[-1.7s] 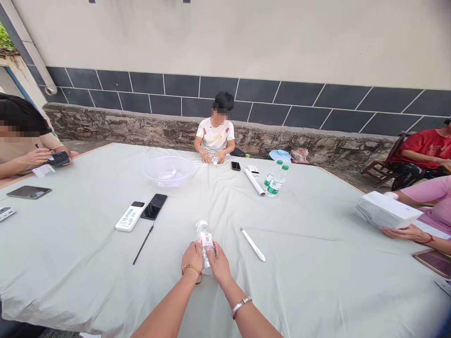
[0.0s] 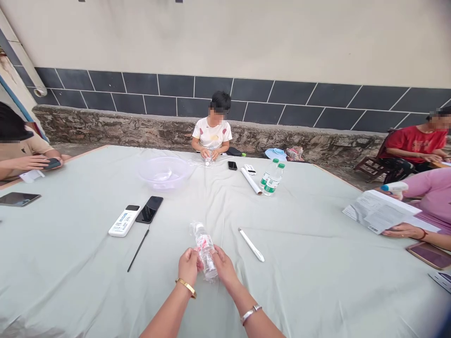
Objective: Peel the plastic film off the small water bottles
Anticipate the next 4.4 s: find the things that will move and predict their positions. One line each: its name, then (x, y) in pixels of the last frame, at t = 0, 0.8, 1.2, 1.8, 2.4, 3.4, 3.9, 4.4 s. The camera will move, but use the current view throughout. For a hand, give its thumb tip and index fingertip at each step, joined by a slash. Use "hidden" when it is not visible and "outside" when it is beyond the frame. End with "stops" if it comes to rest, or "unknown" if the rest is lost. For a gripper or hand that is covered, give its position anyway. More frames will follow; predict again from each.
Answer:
small water bottle with red label: (204, 251) (196, 253) (197, 251) (191, 251) (174, 251) (194, 262) (215, 252) (232, 230)
clear plastic film: (204, 252) (197, 255) (198, 253) (208, 261) (200, 268) (210, 266) (182, 262) (181, 249)
left hand: (199, 247)/(197, 261) (230, 276)/(234, 277) (196, 270)/(207, 268) (194, 251)/(189, 238) (179, 251)/(169, 240) (190, 294)/(190, 255) (163, 259)/(165, 261) (170, 276)/(180, 271)
right hand: (210, 249)/(207, 245) (232, 240)/(225, 242) (199, 246)/(207, 235) (229, 251)/(227, 256) (199, 261)/(198, 249) (193, 257)/(190, 257) (212, 252)/(213, 245) (225, 240)/(236, 230)

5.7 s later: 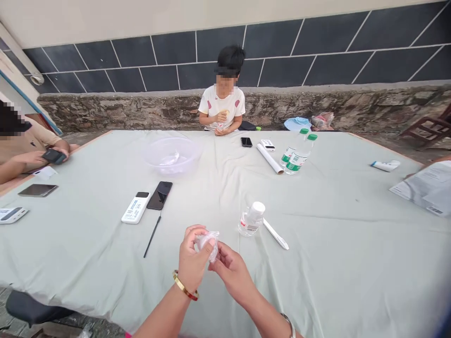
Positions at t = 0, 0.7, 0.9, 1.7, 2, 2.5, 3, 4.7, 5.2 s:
small water bottle with red label: (251, 220) (251, 220) (251, 217) (247, 162) (231, 139) stops
small water bottle with red label: (220, 125) (220, 125) (220, 125) (220, 125) (220, 125) (220, 125) (220, 125) (213, 253) (223, 247)
clear plastic film: (206, 244) (193, 228) (191, 224) (209, 241) (213, 247) (197, 195) (179, 160) (179, 160) hidden
clear plastic film: hidden hidden hidden (223, 152) (223, 152) (223, 152) (223, 152) (217, 248) (217, 242)
white pen-shaped utility knife: (276, 235) (276, 235) (276, 235) (276, 235) (276, 235) (276, 235) (276, 235) (276, 235) (251, 228)
right hand: (209, 254)/(204, 248) (255, 231)/(270, 219) (241, 227)/(249, 219) (238, 181)/(246, 175) (230, 199)/(227, 194) (229, 199)/(225, 197) (230, 196)/(226, 194) (231, 239)/(231, 256) (255, 232)/(254, 232)

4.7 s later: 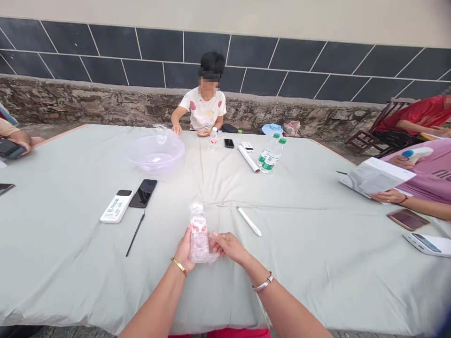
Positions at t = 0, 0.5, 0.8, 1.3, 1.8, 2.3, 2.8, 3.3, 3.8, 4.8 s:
small water bottle with red label: (199, 234) (199, 231) (198, 232) (197, 233) (198, 234) (199, 234) (199, 236) (193, 238) (192, 240) (200, 240)
clear plastic film: (201, 238) (201, 234) (199, 235) (197, 236) (200, 237) (202, 241) (203, 244) (197, 245) (196, 247) (203, 247)
white pen-shaped utility knife: (249, 222) (231, 219) (219, 222) (238, 229) (245, 227) stops
left hand: (193, 223)/(205, 229) (200, 220)/(198, 224) (197, 218)/(196, 224) (194, 220)/(195, 227) (196, 226)/(195, 226) (194, 227)/(196, 225) (193, 228)/(198, 228) (186, 229)/(196, 231) (193, 234)/(192, 229) (208, 238)/(199, 232)
right hand: (214, 229)/(213, 245) (235, 222)/(233, 223) (222, 225)/(221, 225) (243, 233)/(240, 230) (203, 236)/(206, 233) (214, 229)/(213, 233) (215, 229)/(216, 239) (206, 241)/(208, 244) (211, 238)/(210, 238) (211, 235)/(208, 237)

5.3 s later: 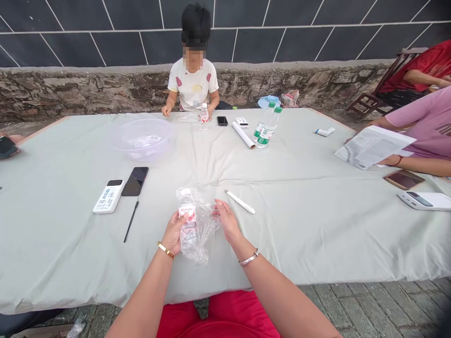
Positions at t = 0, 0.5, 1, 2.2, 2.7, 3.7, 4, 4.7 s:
small water bottle with red label: (187, 223) (187, 223) (178, 224) (159, 223) (171, 220) (189, 215) (210, 205) (219, 174)
clear plastic film: (199, 224) (197, 221) (196, 224) (188, 214) (181, 223) (168, 217) (178, 209) (175, 200)
left hand: (189, 214)/(187, 212) (184, 212)/(186, 211) (175, 207)/(183, 211) (151, 204)/(166, 210) (165, 203)/(169, 210) (149, 211)/(147, 218) (155, 208)/(150, 216) (177, 226)/(174, 229)
right hand: (216, 202)/(213, 201) (216, 202)/(216, 207) (219, 199)/(220, 205) (222, 204)/(223, 208) (161, 227)/(170, 210) (193, 218)/(190, 213) (206, 210)/(210, 199) (213, 183)/(229, 170)

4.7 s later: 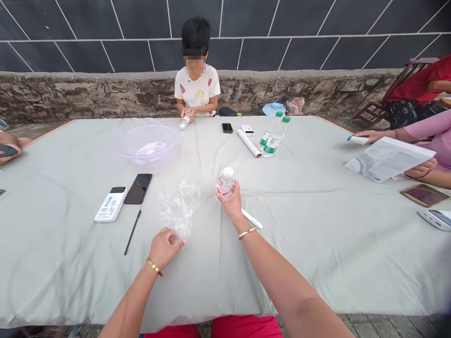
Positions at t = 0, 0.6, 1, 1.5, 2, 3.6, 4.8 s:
small water bottle with red label: (225, 185) (224, 183) (224, 183) (224, 183) (224, 183) (225, 143) (225, 143)
clear plastic film: (178, 210) (180, 252) (184, 241) (191, 236) (186, 224) (192, 220) (152, 150)
left hand: (180, 239)/(177, 242) (175, 231)/(168, 233) (174, 225)/(171, 225) (185, 228)/(182, 228) (184, 216)/(181, 213) (187, 202)/(186, 200) (206, 208)/(211, 210)

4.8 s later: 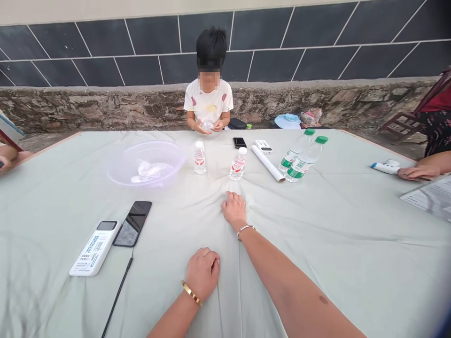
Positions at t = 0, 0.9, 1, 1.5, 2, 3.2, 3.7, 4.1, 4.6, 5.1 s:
small water bottle with red label: (199, 158) (200, 157) (201, 156) (225, 211) (233, 330) hidden (214, 317) (215, 321) (217, 328) outside
white pen-shaped utility knife: (279, 282) (279, 282) (279, 282) (279, 282) (279, 282) (281, 288) (244, 313) (282, 308) stops
left hand: (216, 260)/(223, 264) (219, 266)/(226, 270) (218, 265)/(225, 271) (214, 269)/(219, 269) (222, 329)/(219, 296) unknown
right hand: (226, 201)/(227, 193) (197, 169)/(210, 159) (195, 166)/(204, 160) (214, 227)/(223, 219) unknown

